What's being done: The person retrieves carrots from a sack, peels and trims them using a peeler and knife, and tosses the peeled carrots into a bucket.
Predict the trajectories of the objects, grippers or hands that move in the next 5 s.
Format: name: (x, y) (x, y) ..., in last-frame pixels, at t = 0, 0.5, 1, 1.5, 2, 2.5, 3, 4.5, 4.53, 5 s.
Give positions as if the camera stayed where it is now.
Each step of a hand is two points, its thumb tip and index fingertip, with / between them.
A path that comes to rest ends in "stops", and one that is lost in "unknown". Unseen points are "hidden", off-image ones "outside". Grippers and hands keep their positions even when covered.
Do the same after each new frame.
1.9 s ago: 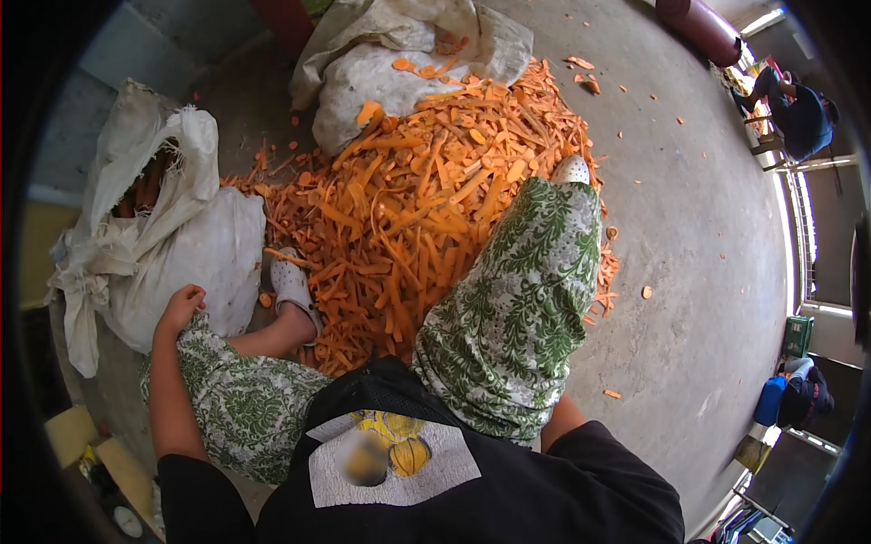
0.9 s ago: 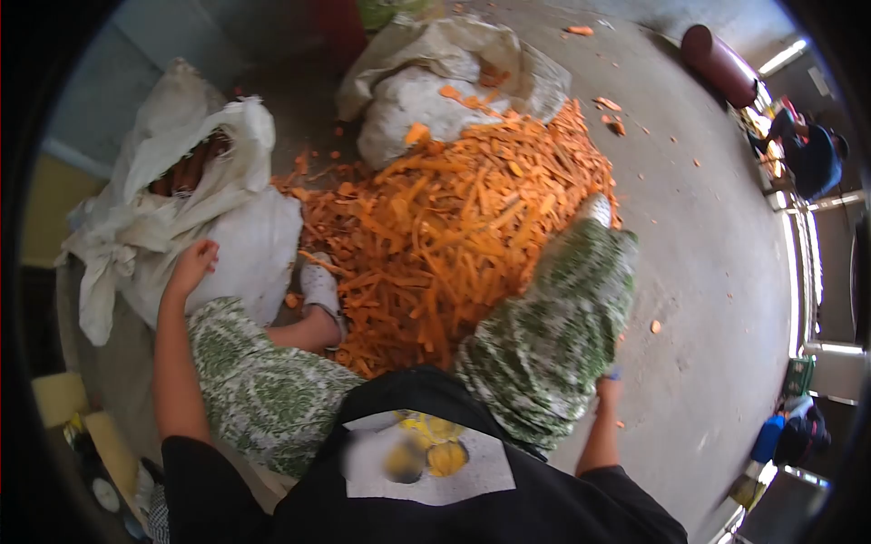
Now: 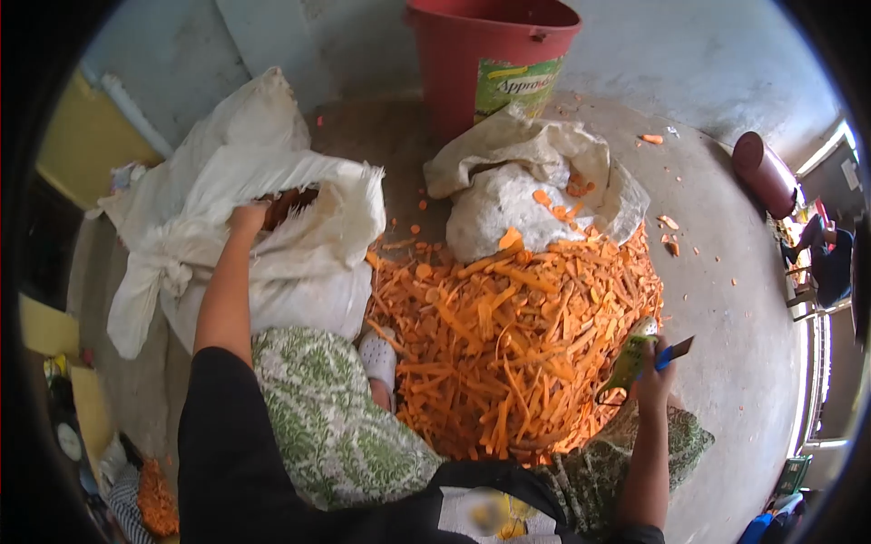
green peeler with grater holes: (626, 364) (607, 346) (628, 383) (556, 394) (544, 397) (637, 315) (548, 394) (537, 383) (541, 372) (578, 358)
blue-handled knife: (672, 354) (635, 322) (718, 335) (629, 345) (604, 359) (677, 314) (601, 355) (586, 342) (588, 337) (640, 339)
large thick carrot: hidden hidden (402, 277) (526, 398) (530, 413) (545, 409) (529, 415) (522, 410) (520, 410) (524, 396)
left hand: (269, 203)/(261, 207) (282, 194)/(275, 191) (393, 283)/(445, 283) (523, 377)/(553, 390) (532, 373)/(555, 383) (538, 392)/(556, 416) (536, 379)/(552, 394) (527, 373)/(546, 393) (528, 375)/(546, 395) (525, 373)/(539, 393)
right hand: (655, 337)/(648, 336) (621, 318)/(626, 328) (669, 328)/(650, 338) (596, 351)/(579, 373) (587, 355)/(574, 366) (668, 305)/(655, 312) (587, 350)/(575, 367) (573, 342)/(570, 349) (572, 340)/(570, 344) (619, 332)/(603, 342)

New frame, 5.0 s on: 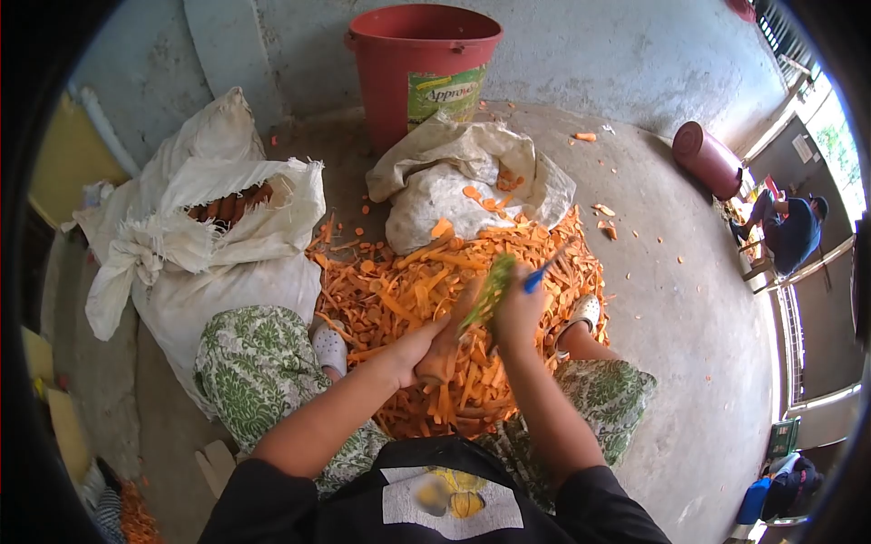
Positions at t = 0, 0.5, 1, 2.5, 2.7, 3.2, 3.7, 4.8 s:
green peeler with grater holes: (487, 294) (569, 269) (460, 308) (574, 267) (501, 292) (568, 271) (545, 280) (560, 270)
blue-handled knife: (543, 271) (610, 268) (499, 284) (619, 264) (564, 267) (609, 271) (585, 271) (609, 265)
large thick carrot: (448, 339) (468, 342) (444, 352) (476, 342) (457, 336) (471, 349) (473, 354) (466, 332)
left hand: (445, 316)/(462, 336) (455, 327)/(465, 351) (440, 321)/(460, 336) (458, 331)/(472, 349) (453, 324)/(468, 341) (458, 332)/(478, 355) (460, 335)/(475, 360) (458, 327)/(470, 342)
right hand: (521, 266)/(510, 278) (589, 259)/(578, 265) (493, 275)/(492, 288) (596, 256)/(584, 258) (540, 262)/(526, 271) (593, 260)/(575, 262) (572, 267)/(564, 270) (586, 262)/(571, 262)

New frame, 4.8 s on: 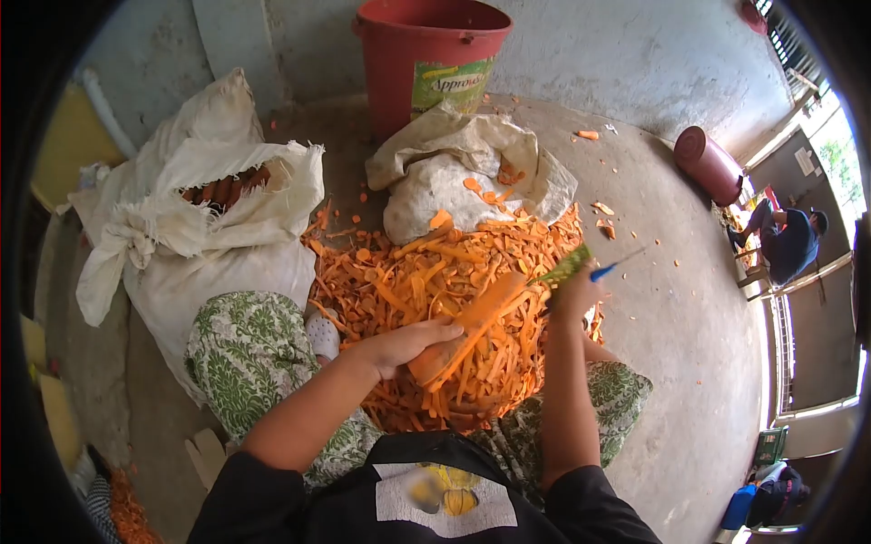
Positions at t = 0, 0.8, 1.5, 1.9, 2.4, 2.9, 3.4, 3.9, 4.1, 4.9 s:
green peeler with grater holes: (562, 268) (506, 287) (459, 320) (573, 272) (500, 343) (495, 345) (472, 349) (488, 329) (503, 316) (487, 350)
blue-handled knife: (612, 265) (571, 266) (504, 293) (616, 262) (489, 301) (488, 307) (467, 309) (525, 260) (544, 256) (470, 312)
large thick carrot: (467, 328) (460, 323) (454, 352) (477, 340) (438, 308) (438, 311) (428, 312) (450, 287) (456, 297) (438, 303)
left hand: (459, 322)/(469, 337) (457, 309)/(473, 331) (449, 313)/(470, 333) (471, 348)/(476, 340) (444, 328)/(439, 307) (433, 332)/(432, 308) (459, 343)/(452, 326) (431, 292)/(434, 267) (428, 321)/(428, 295) (447, 332)/(453, 305)
right hand: (589, 261)/(573, 260) (545, 261)/(528, 268) (496, 278)/(492, 287) (592, 257)/(582, 256) (501, 312)/(506, 306) (497, 319)/(496, 312) (463, 324)/(463, 328) (488, 281)/(475, 278) (517, 269)/(506, 268) (488, 324)/(490, 316)

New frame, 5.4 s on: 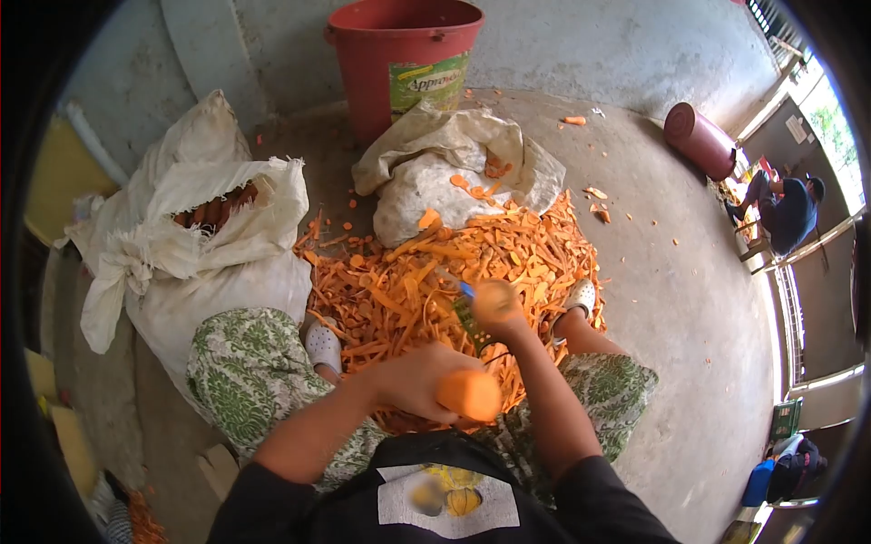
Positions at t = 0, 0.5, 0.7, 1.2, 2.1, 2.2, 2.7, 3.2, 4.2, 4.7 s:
green peeler with grater holes: (474, 324) (491, 334) (503, 328) (506, 324) (482, 303) (478, 306) (481, 308) (485, 303) (494, 302) (477, 307)
blue-handled knife: (460, 286) (477, 290) (488, 281) (495, 278) (477, 262) (471, 264) (474, 271) (477, 267) (546, 262) (538, 272)
large thick carrot: (460, 389) (431, 347) (377, 241) (394, 14) hidden hidden hidden hidden hidden hidden
tapered carrot: hidden hidden hidden hidden hidden hidden hidden hidden (421, 305) (440, 332)
left hand: (454, 393)/(466, 365) (438, 364)/(442, 330) (378, 249)/(404, 224) (240, 182)/(230, 182) (246, 221)/(246, 219) (266, 239)/(266, 234) (237, 217)/(235, 210) (246, 221)/(245, 211) (412, 305)/(431, 302) (438, 306)/(459, 321)
right hand: (465, 307)/(469, 303) (482, 308)/(490, 315) (496, 298)/(503, 307) (499, 294)/(504, 299) (477, 276)/(486, 281) (473, 278)/(483, 284) (476, 282)/(487, 289) (482, 279)/(490, 283) (508, 269)/(500, 284) (507, 274)/(498, 293)

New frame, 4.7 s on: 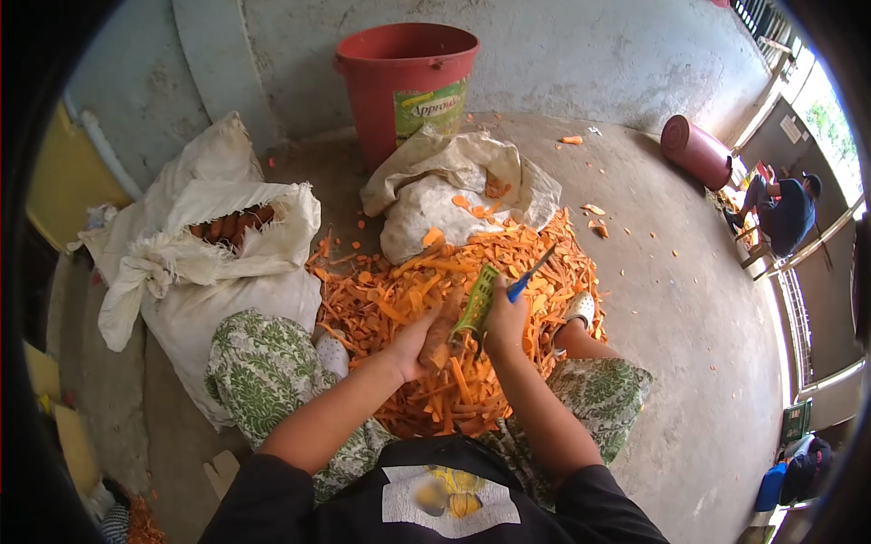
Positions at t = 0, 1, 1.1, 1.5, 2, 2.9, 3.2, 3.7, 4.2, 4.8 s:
green peeler with grater holes: (474, 307) (551, 275) (518, 280) (460, 305) (446, 322) (502, 286) (485, 288) (472, 294) (441, 324) (536, 268)
blue-handled knife: (528, 275) (588, 274) (570, 261) (496, 280) (480, 291) (560, 260) (523, 269) (509, 273) (474, 296) (582, 255)
tapered carrot: (441, 330) (443, 347) (442, 343) (439, 357) (441, 358) (447, 346) (448, 355) (445, 357) (438, 356) (448, 336)
left hand: (439, 307)/(458, 321) (447, 330)/(460, 352) (443, 321)/(458, 342) (443, 324)/(462, 343) (442, 322)/(459, 338) (448, 328)/(462, 350) (448, 328)/(463, 351) (448, 333)/(465, 348) (442, 320)/(459, 335) (439, 317)/(457, 340)
right hand: (500, 277)/(492, 294) (572, 264)/(560, 273) (543, 262)/(530, 275) (490, 272)/(488, 281) (471, 284)/(470, 292) (530, 262)/(519, 271) (515, 263)/(514, 266) (502, 270)/(505, 267) (463, 300)/(466, 296) (558, 253)/(547, 263)

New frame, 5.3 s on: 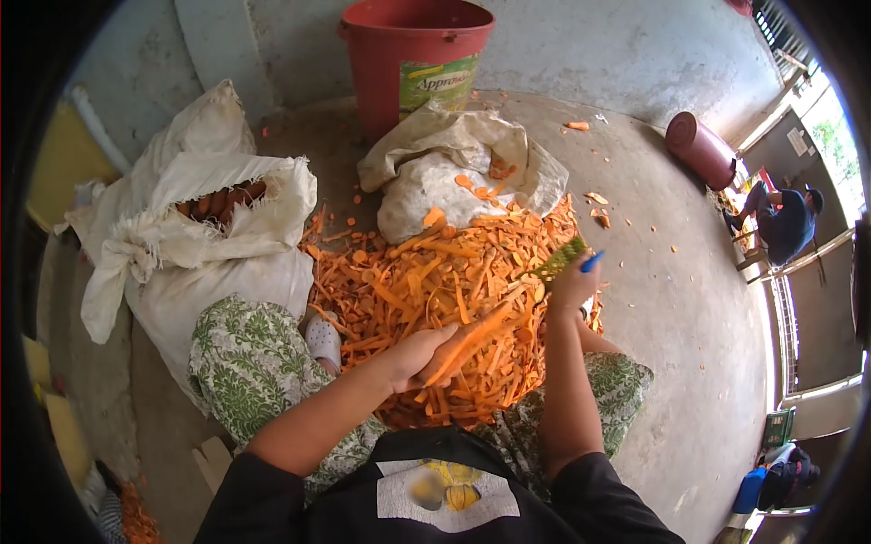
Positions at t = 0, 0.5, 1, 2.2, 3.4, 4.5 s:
green peeler with grater holes: (557, 262) (535, 264) (529, 270) (460, 316) (488, 331) (470, 345)
blue-handled knife: (596, 258) (575, 255) (569, 261) (503, 291) (487, 285) (450, 305)
tapered carrot: (464, 344) (463, 345) (461, 354) (452, 352) (437, 322) (431, 293)
left hand: (451, 321)/(466, 349) (455, 322)/(469, 346) (459, 330)/(475, 354) (449, 316)/(473, 328) (463, 344)/(453, 318) (435, 308)/(428, 290)
right hand: (578, 248)/(566, 249) (564, 250)/(556, 255) (560, 257)/(553, 262) (488, 276)/(487, 287) (478, 300)/(482, 306) (465, 318)/(470, 314)

